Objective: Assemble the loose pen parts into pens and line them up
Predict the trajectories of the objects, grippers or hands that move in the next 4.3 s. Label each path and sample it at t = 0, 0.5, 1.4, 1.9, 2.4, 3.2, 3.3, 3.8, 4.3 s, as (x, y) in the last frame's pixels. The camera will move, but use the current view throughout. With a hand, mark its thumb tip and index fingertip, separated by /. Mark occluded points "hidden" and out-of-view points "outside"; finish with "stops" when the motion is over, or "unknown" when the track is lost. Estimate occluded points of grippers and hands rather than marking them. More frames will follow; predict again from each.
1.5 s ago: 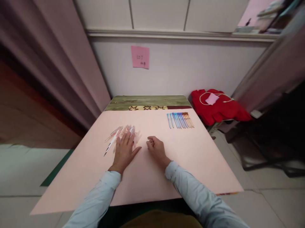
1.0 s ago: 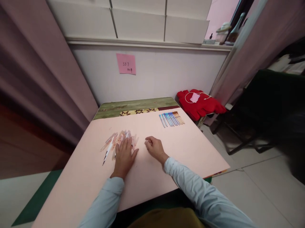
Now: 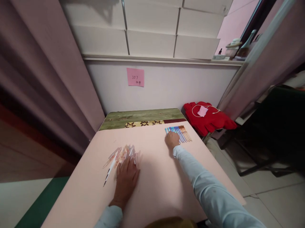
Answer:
left hand: (137, 170)/(136, 159) (137, 169)/(137, 160) (140, 168)/(138, 157) (140, 168)/(138, 158) (138, 169)/(138, 159) (138, 168)/(137, 157) (138, 168)/(138, 158) (137, 168)/(136, 158) (129, 168)/(131, 158)
right hand: (169, 135)/(170, 135) (171, 135)/(173, 134) (171, 142)/(171, 141) (172, 139)/(172, 140) (171, 134)/(173, 134) (191, 135)/(190, 134) (191, 135)/(190, 134) (187, 134)/(190, 131) (165, 140)/(169, 134)

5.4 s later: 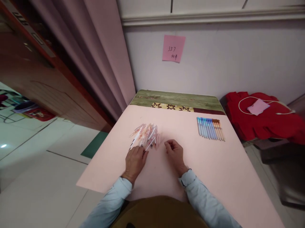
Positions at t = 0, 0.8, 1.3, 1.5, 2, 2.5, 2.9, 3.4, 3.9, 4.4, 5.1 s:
white pen refill: hidden (169, 146) (177, 139) (178, 139) (178, 139) (182, 137) (188, 134) (185, 135) (184, 137) stops
short translucent pink pen grip: hidden hidden hidden hidden hidden hidden (171, 152) (173, 149) (175, 150) stops
left hand: (147, 151)/(145, 153) (162, 154)/(161, 155) (151, 143)/(151, 142) (150, 143)/(150, 142) (158, 141)/(158, 140) (168, 140)/(168, 140) (177, 149)/(178, 147) (177, 150)/(177, 145) (178, 152)/(179, 147) stops
right hand: (166, 143)/(166, 145) (172, 142)/(168, 147) (177, 139)/(174, 139) (177, 139)/(174, 140) (177, 139)/(174, 142) (181, 137)/(179, 140) (188, 134)/(185, 136) (187, 134)/(185, 134) (185, 135)/(182, 137) stops

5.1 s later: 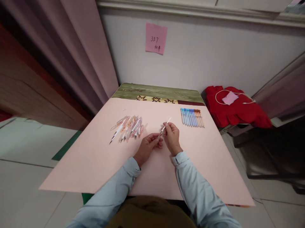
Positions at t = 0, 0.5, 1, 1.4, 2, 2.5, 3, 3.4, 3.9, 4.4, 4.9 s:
white pen refill: (165, 126) (162, 130) (161, 130) (161, 130) (161, 130) (158, 129) (154, 125) (152, 126) (123, 130) (128, 135) (124, 134)
short translucent pink pen grip: (159, 137) (157, 141) (157, 143) (156, 144) (156, 144) (157, 140) (159, 132) (156, 133) (128, 139) (129, 144) hidden
left hand: (160, 138)/(162, 136) (158, 139)/(161, 137) (159, 140)/(161, 138) (158, 140)/(161, 139) (158, 141)/(161, 140) (158, 135)/(160, 135) (159, 128)/(156, 128) (154, 126)/(155, 129) (123, 129)/(128, 131) (130, 136)/(133, 139) (124, 135)/(128, 137)
right hand: (166, 124)/(164, 126) (162, 126)/(160, 129) (162, 127)/(160, 131) (162, 128)/(160, 131) (160, 128)/(161, 132) (158, 129)/(157, 131) (158, 133)/(160, 130) (155, 135)/(156, 135) (160, 132)/(158, 133) (154, 141)/(156, 134) (150, 133)/(150, 130)

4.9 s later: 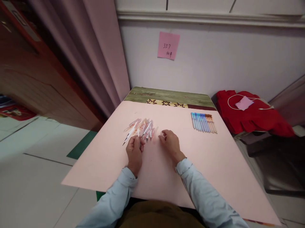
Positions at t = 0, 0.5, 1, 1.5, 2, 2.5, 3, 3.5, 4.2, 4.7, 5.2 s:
white pen refill: (139, 136) (140, 134) (141, 136) (165, 135) (166, 136) (170, 138) (170, 138) hidden hidden hidden hidden
short translucent pink pen grip: hidden hidden hidden hidden hidden hidden hidden (163, 146) (168, 148) stops
pink patterned pen barrel: (155, 132) (154, 131) (168, 129) (180, 125) (179, 128) (180, 130) (179, 130) (171, 132) (175, 132) stops
left hand: (139, 136)/(142, 139) (140, 135)/(142, 141) (142, 137)/(143, 142) (166, 137)/(167, 140) (166, 140)/(166, 142) (168, 142)/(168, 143) (169, 142)/(169, 144) (164, 139)/(165, 138) (170, 142)/(172, 143) stops
right hand: (162, 136)/(162, 133) (152, 136)/(154, 128) (170, 130)/(172, 126) (179, 128)/(177, 125) (181, 127)/(180, 126) (180, 126)/(178, 128) (178, 127)/(176, 128) (169, 135)/(166, 132) (172, 132)/(170, 134) stops

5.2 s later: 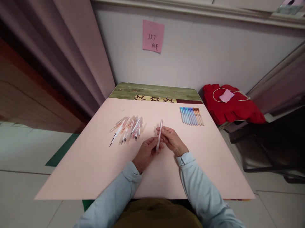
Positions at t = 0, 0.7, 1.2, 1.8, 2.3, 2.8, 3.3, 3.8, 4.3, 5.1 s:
right hand: (161, 130)/(157, 130) (156, 135)/(157, 137) (160, 131)/(155, 132) (161, 132)/(156, 134) (161, 135)/(155, 135) (159, 135)/(154, 135) (160, 133)/(156, 134) (160, 133)/(154, 135) (157, 134)/(157, 136) (155, 133)/(153, 137)

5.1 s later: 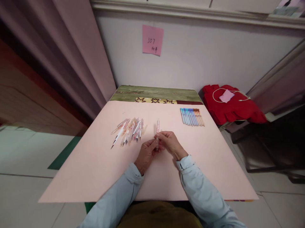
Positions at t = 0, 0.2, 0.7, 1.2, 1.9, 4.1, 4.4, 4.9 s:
short translucent pink pen grip: (157, 145) (157, 142) hidden hidden hidden (214, 146) stops
pink patterned pen barrel: (158, 127) (156, 126) (196, 128) (206, 129) (206, 132) stops
short translucent pink pen grip: hidden hidden (161, 134) (161, 134) (161, 134) (161, 135) (161, 137) (162, 141)
left hand: (158, 141)/(161, 146) (158, 139)/(161, 145) (162, 142)/(163, 142) (162, 142)/(163, 142) (163, 155)/(165, 156) (158, 132)/(157, 132) (158, 131)/(156, 131) (163, 146)/(161, 148)
right hand: (156, 135)/(154, 138) (157, 134)/(154, 135) (195, 127)/(194, 131) (211, 136)/(212, 137) (187, 134)/(188, 137) (172, 132)/(173, 131) (173, 129)/(172, 133) (172, 128)/(171, 130)

